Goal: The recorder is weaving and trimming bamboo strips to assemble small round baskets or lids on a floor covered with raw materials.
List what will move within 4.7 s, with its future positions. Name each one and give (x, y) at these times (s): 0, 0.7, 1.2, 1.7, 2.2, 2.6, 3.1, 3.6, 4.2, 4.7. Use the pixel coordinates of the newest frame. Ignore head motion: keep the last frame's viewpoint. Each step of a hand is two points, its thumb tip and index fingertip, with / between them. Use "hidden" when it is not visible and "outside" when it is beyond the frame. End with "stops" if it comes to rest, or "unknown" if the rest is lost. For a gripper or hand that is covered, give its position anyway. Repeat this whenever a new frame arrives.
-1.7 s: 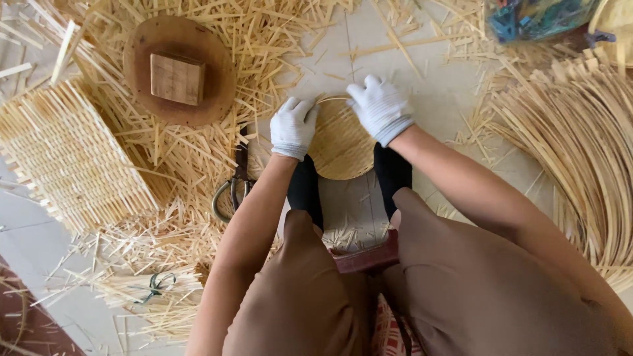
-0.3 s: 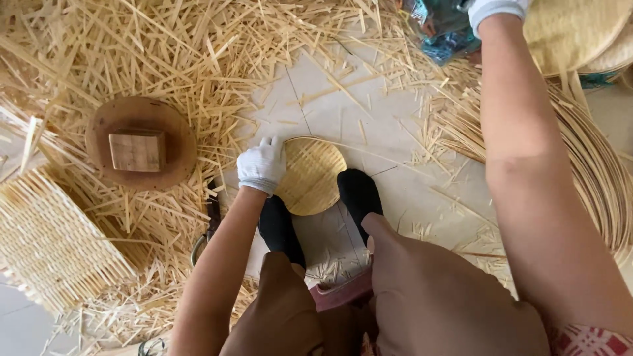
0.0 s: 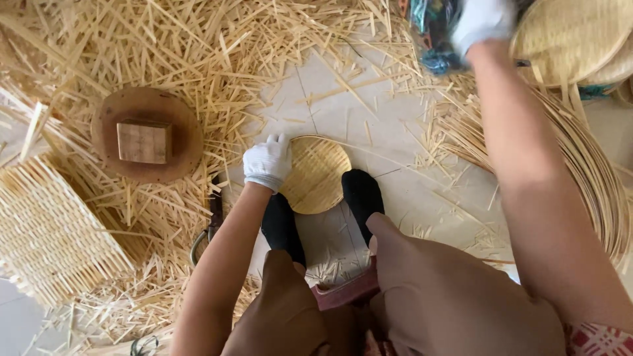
small round woven bamboo tray: (313, 175) (314, 174) (316, 174) (312, 172) (329, 151) (323, 158) (320, 161) (313, 171) (310, 168) (314, 163)
orange spring clip: hidden (458, 43) (424, 62) (298, 135) (289, 140) (291, 178) (294, 193) (297, 209) (295, 208) (337, 199)
orange spring clip: hidden (450, 46) (383, 57) (363, 55) stops
long thin bamboo rim strip: (356, 147) (357, 147) (354, 147) (331, 132) (307, 118) (306, 122) (303, 127) (290, 143) (297, 136) (303, 131)
left hand: (288, 146)/(282, 143) (290, 147)/(285, 143) (290, 146)/(286, 143) (291, 146)/(285, 142) (290, 152)/(285, 154) (293, 150)/(285, 145) (285, 162)/(283, 152) (278, 172)/(269, 172) (287, 141)/(290, 130) (276, 167)/(265, 149)
right hand: (460, 14)/outside (474, 39)/(473, 32) (430, 59)/(443, 42) (302, 137)/(300, 127) (332, 107)/(321, 105) (294, 130)/(294, 129) (329, 124)/(325, 113) (303, 140)/(302, 133) (303, 132)/(304, 130) (327, 132)/(327, 122)

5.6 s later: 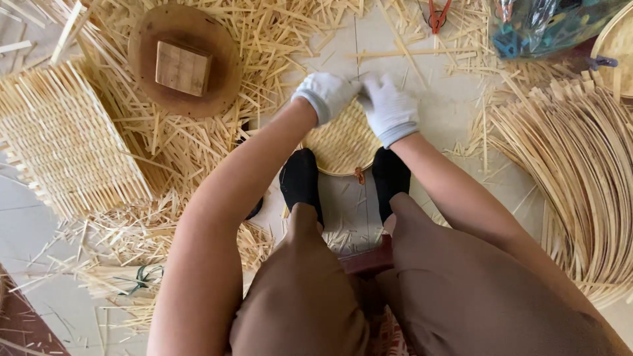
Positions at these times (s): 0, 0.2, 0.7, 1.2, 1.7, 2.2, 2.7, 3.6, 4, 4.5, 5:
small round woven bamboo tray: (342, 135) (347, 113) (346, 135) (346, 137) (345, 139) (342, 142) (343, 143) (343, 144) (347, 141) (353, 107) (365, 129)
orange spring clip: (360, 176) (388, 136) hidden hidden hidden hidden hidden (346, 104) (353, 103) (403, 140) (385, 183)
left hand: (344, 94)/(352, 89) (318, 83)/(320, 73) (314, 140)/(315, 98) (316, 119)/(324, 95) (319, 116)/(327, 102) (307, 131)/(326, 99) (306, 137)/(326, 101) (317, 117)/(317, 95) (332, 106)/(333, 97) (303, 96)/(305, 74) (320, 126)/(323, 89)
right hand: (362, 99)/(370, 87) (375, 67)/(382, 66) (363, 101)/(363, 92) (368, 101)/(363, 92) (357, 99)/(362, 95) (348, 102)/(347, 100) (353, 105)/(354, 101) (360, 105)/(355, 93) (361, 104)/(356, 101) (417, 93)/(404, 80) (414, 68)/(401, 62)

